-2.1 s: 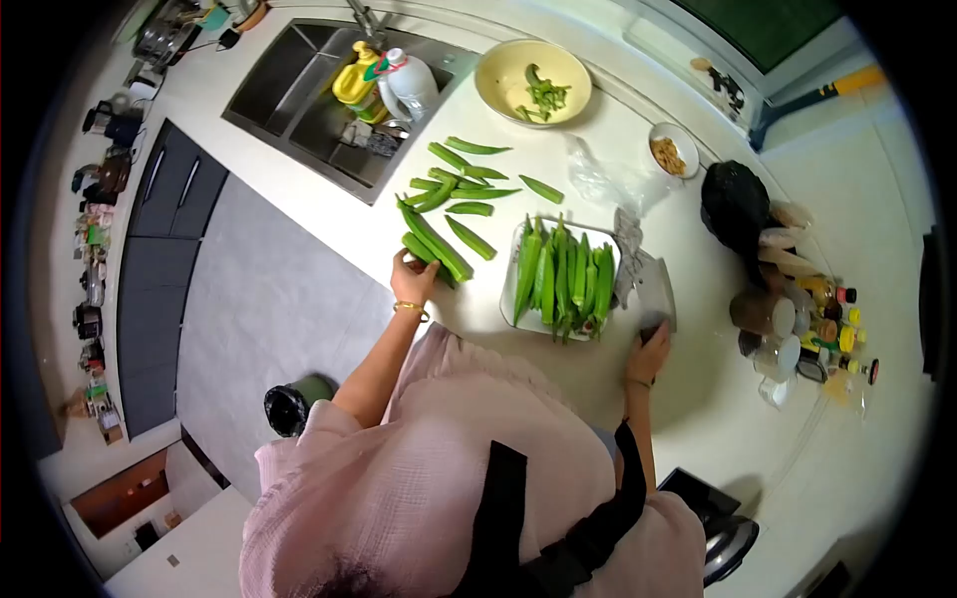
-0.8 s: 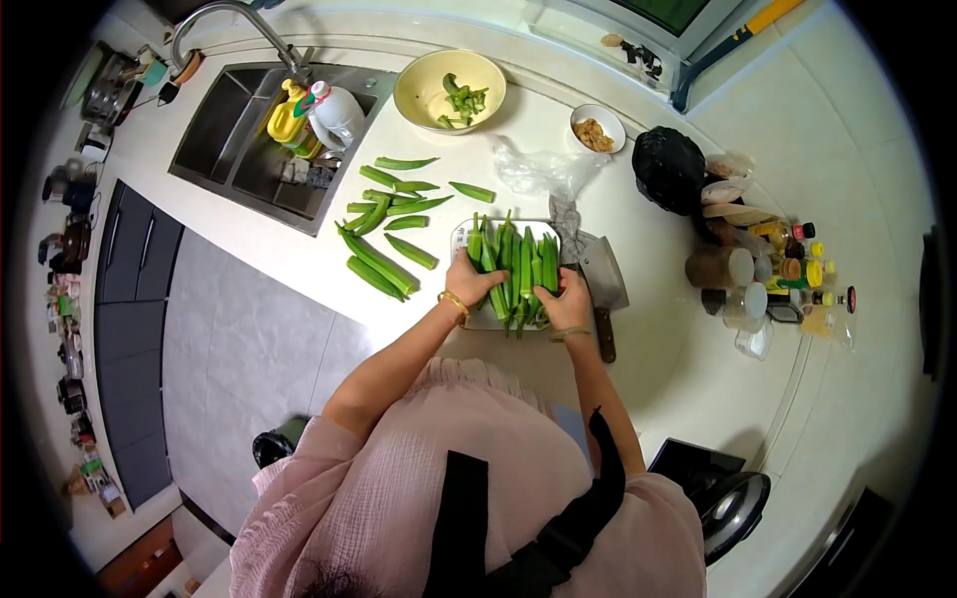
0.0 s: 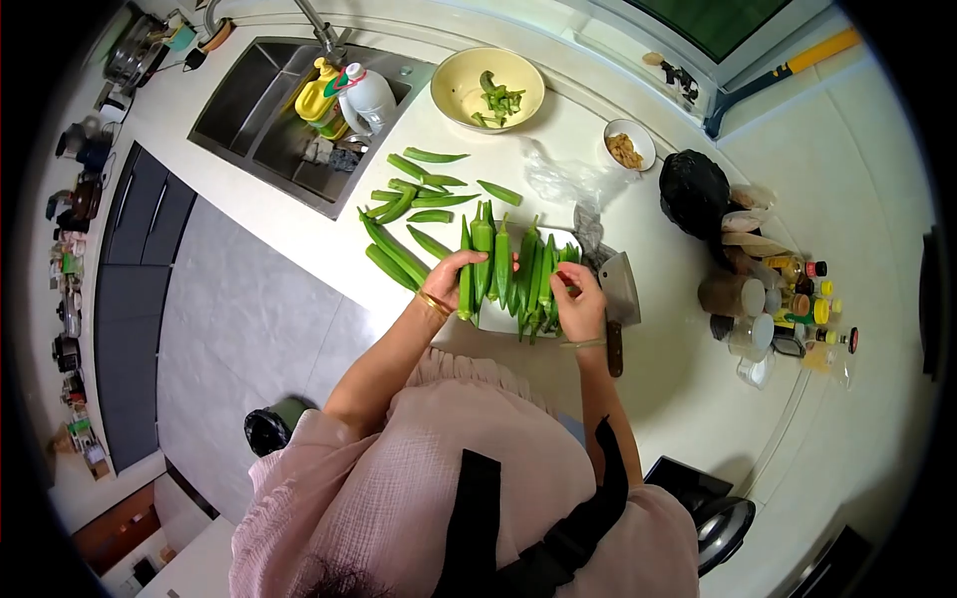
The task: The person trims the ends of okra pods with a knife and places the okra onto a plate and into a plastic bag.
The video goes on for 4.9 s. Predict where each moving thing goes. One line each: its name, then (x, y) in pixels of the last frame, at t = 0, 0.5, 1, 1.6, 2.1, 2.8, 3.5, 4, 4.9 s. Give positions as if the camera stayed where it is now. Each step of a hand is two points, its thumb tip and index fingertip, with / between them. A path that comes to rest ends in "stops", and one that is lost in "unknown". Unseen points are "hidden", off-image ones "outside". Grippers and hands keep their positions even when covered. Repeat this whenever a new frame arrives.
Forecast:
cleaver with wooden handle: (619, 302) (619, 302) (619, 302) (619, 302) (619, 302) (619, 302) (618, 291) (627, 297) (412, 108)
bunch of okra pods: (481, 262) (464, 265) (467, 264) (448, 263) (467, 239) (500, 236) (468, 189) (415, 163) (335, 31)
okra pod: (547, 275) (520, 264) (524, 264) (514, 270) (520, 249) (534, 226) (477, 208) (454, 209) (453, 126)
left hand: (484, 256)/(508, 250) (488, 268)/(504, 255) (495, 264)/(501, 260) (488, 251)/(505, 259) (505, 244)/(508, 232) (513, 255)/(519, 241) (457, 215)/(481, 209) (427, 217)/(457, 197) (406, 135)/(426, 113)
right hand: (551, 280)/(561, 268) (504, 283)/(521, 255) (511, 277)/(528, 264) (522, 270)/(513, 247) (505, 261)/(519, 256) (524, 229)/(528, 230) (604, 325)/(626, 312) (622, 330)/(637, 324) (459, 126)/(453, 103)

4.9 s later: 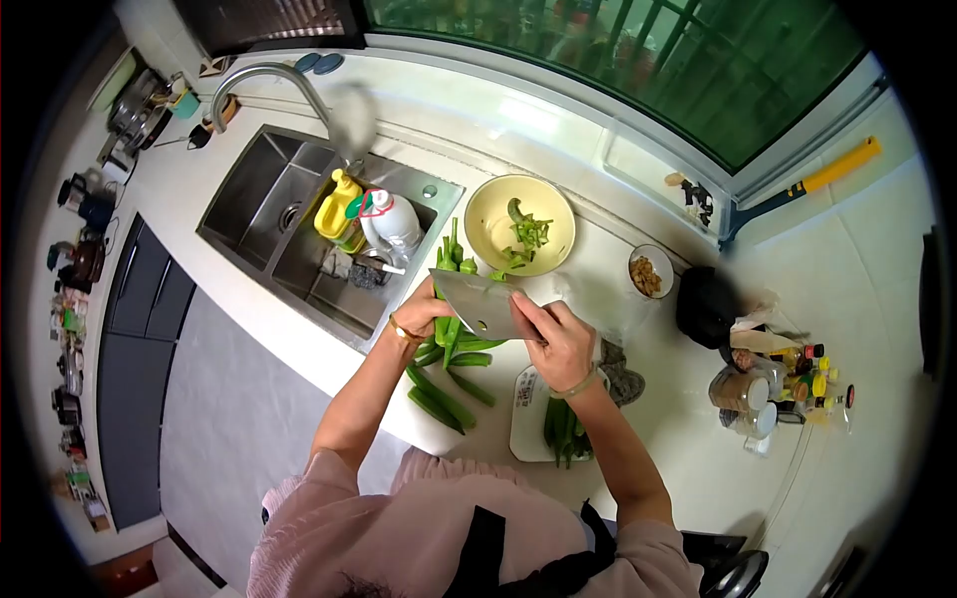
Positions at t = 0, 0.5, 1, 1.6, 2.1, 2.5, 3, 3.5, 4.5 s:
cleaver with wooden handle: (483, 306) (558, 251) (580, 286) (627, 361) (630, 392) (631, 392) (629, 400) stops
bunch of okra pods: (452, 306) (477, 250) (458, 293) (402, 378) (388, 432) (387, 433) (376, 437) (374, 435) (397, 424)
long okra pod: (443, 398) (443, 398) (443, 398) (443, 398) (443, 398) (443, 398) (430, 410) (449, 400) (595, 382)
okra pod: (506, 296) (504, 248) (475, 286) (417, 365) (395, 416) (393, 417) (382, 426) (382, 423) (404, 411)
left hand: (462, 308)/(477, 277) (481, 261)/(498, 238) (452, 287)/(481, 272) (402, 376)/(417, 352) (387, 428)/(396, 399) (384, 430)/(395, 403) (375, 436)/(386, 414) (370, 433)/(383, 413) (394, 417)/(405, 395)
right hand: (523, 315)/(521, 298) (566, 282)/(569, 272) (568, 324)/(575, 322) (615, 396)/(632, 369) (620, 429)/(639, 407) (621, 427)/(633, 408) (464, 432)/(475, 408) (491, 414)/(495, 401) (623, 409)/(628, 400)

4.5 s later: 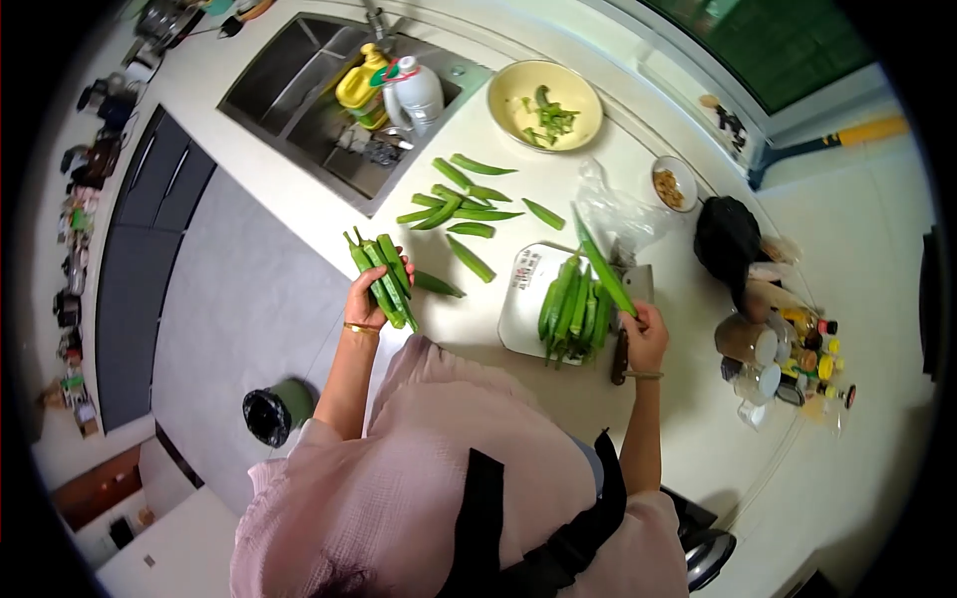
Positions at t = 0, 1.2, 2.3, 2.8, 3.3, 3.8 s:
bunch of okra pods: (383, 278) (441, 273) (517, 240) (599, 186) (643, 222) (632, 228)
long okra pod: (603, 266) (578, 314) hidden hidden hidden hidden
clear plastic bag: (616, 214) (616, 214) (616, 214) (628, 235) (638, 241) (630, 241)
left hand: (381, 268)/(398, 250) (448, 267)/(469, 251) (513, 245)/(535, 223) (596, 203)/(606, 176) (618, 244)/(643, 221) (607, 242)/(630, 221)
right hand: (627, 313)/(634, 305) (560, 264)/(574, 264) (608, 259)/(610, 241) (646, 229)/(667, 225) (668, 237)/(660, 240) (668, 241)/(667, 234)

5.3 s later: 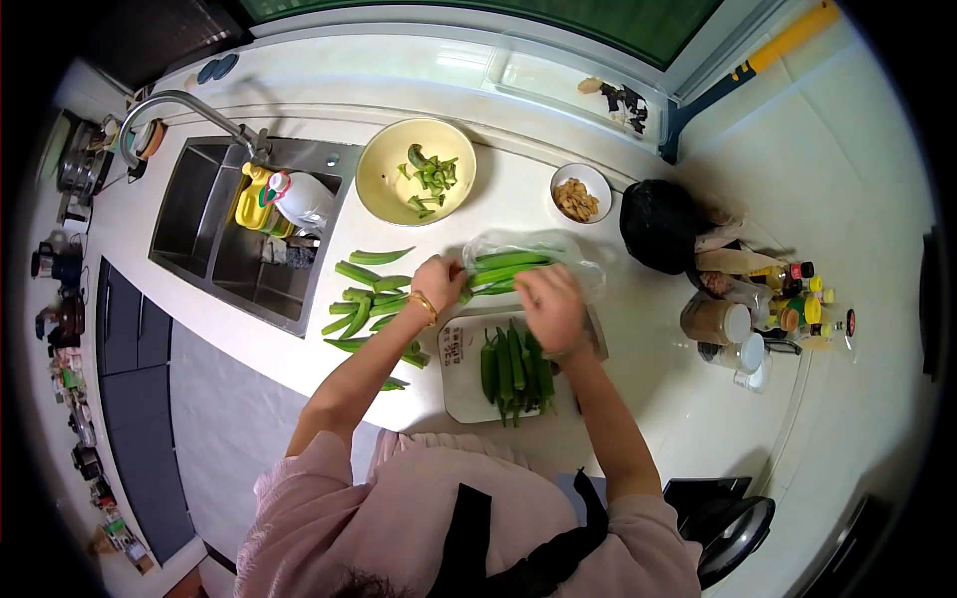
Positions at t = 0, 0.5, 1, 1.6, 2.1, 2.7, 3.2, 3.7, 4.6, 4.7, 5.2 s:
cleaver with wooden handle: (594, 338) (594, 338) (594, 338) (594, 338) (594, 338) (594, 338) (594, 338) (594, 338) (591, 334) (604, 340) (588, 275)
left hand: (470, 279)/(454, 270) (466, 262)/(458, 261) (470, 241)/(475, 248) (475, 261)/(483, 262) (474, 264)/(475, 257) (462, 253)/(469, 251) (461, 252)/(470, 251) (469, 258)/(469, 256) (526, 264)/(527, 247) (524, 264)/(530, 246) (516, 257)/(522, 254)
right hand: (520, 295)/(524, 278) (501, 279)/(500, 272) (544, 269)/(550, 251) (535, 274)/(534, 275) (546, 301)/(538, 295) (563, 285)/(560, 265) (567, 273)/(561, 242) (577, 278)/(579, 263) (582, 377)/(600, 371) (596, 379)/(612, 376) (584, 308)/(591, 303)

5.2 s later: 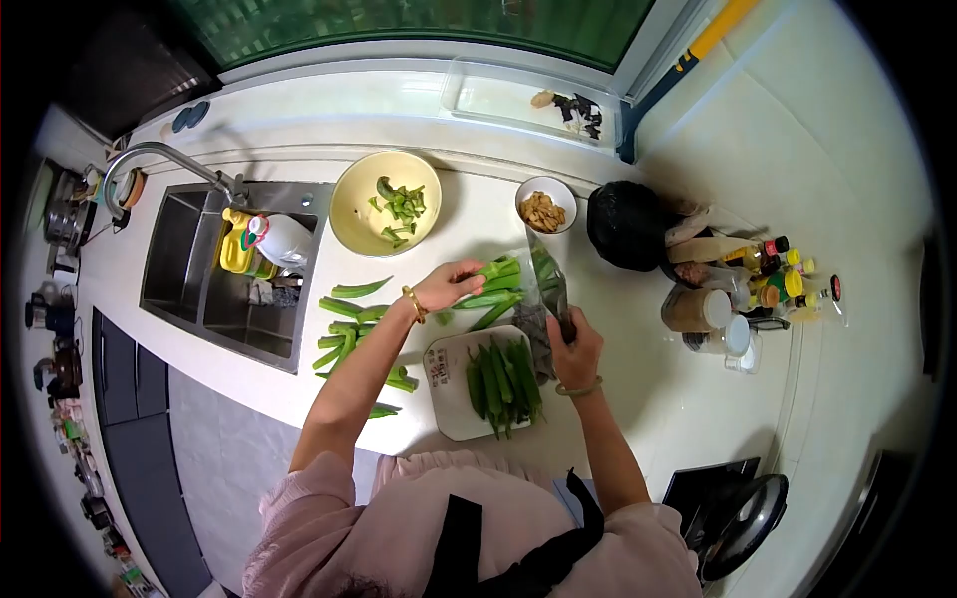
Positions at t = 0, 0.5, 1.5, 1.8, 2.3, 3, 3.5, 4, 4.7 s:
cleaver with wooden handle: (550, 284) (542, 251) (333, 259) (390, 213) (516, 222) (558, 220) (552, 221) (547, 224) (331, 246)
okra pod: (492, 272) (469, 285) (408, 284) (395, 253) (493, 275) hidden hidden hidden hidden
okra pod: hidden hidden hidden hidden hidden hidden (493, 270) (443, 246) (377, 264)
left hand: (484, 276)/(491, 272) (473, 274)/(486, 278) (403, 263)/(404, 249) (393, 242)/(412, 239) (491, 285)/(496, 268) (492, 305)/(495, 288) (491, 305)/(491, 287) (439, 246)/(445, 231) (383, 266)/(386, 258)
right hand: (553, 316)/(559, 310) (541, 286)/(542, 291) (436, 265)/(410, 240) (465, 231)/(465, 222) (519, 265)/(546, 239) (552, 265)/(568, 247) (548, 269)/(563, 251) (544, 276)/(567, 256) (416, 264)/(403, 238)

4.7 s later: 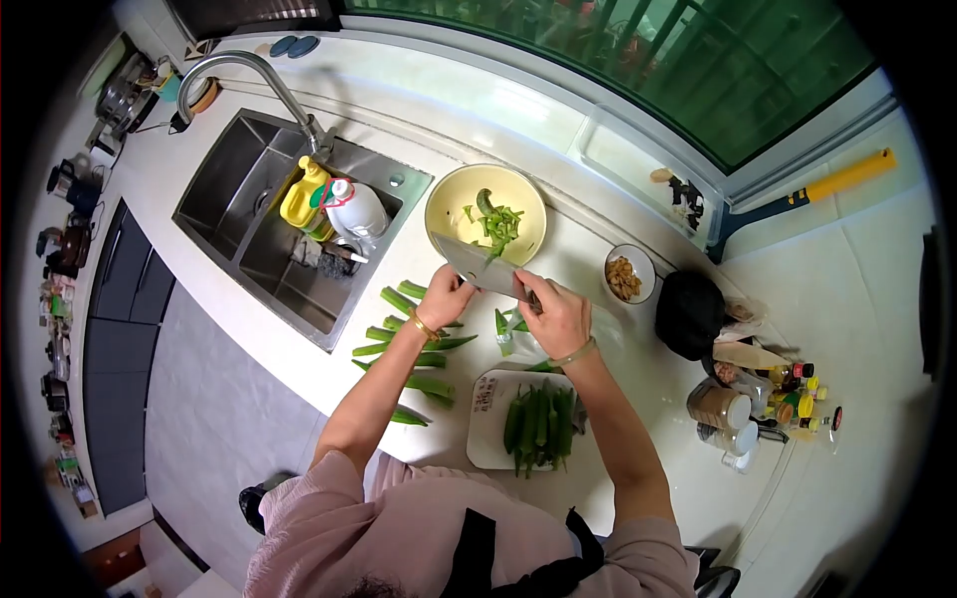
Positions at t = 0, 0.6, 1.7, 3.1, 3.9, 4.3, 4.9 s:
cleaver with wooden handle: (480, 268) (641, 288) (642, 294) (642, 316) (500, 278) (486, 268) (643, 323)
okra pod: (470, 281) (561, 349) hidden hidden hidden hidden hidden
okra pod: hidden hidden (561, 329) (550, 303) (474, 318) (457, 286) (572, 333)
left hand: (477, 286)/(480, 278) (556, 355)/(562, 337) (565, 336)/(565, 318) (565, 308)/(569, 295) (490, 273)/(499, 282) (462, 263)/(476, 279) (565, 339)/(576, 322)
right hand: (522, 300)/(524, 273) (611, 330)/(640, 311) (627, 330)/(644, 321) (617, 345)/(638, 339) (539, 315)/(542, 292) (518, 297)/(518, 278) (627, 355)/(640, 349)

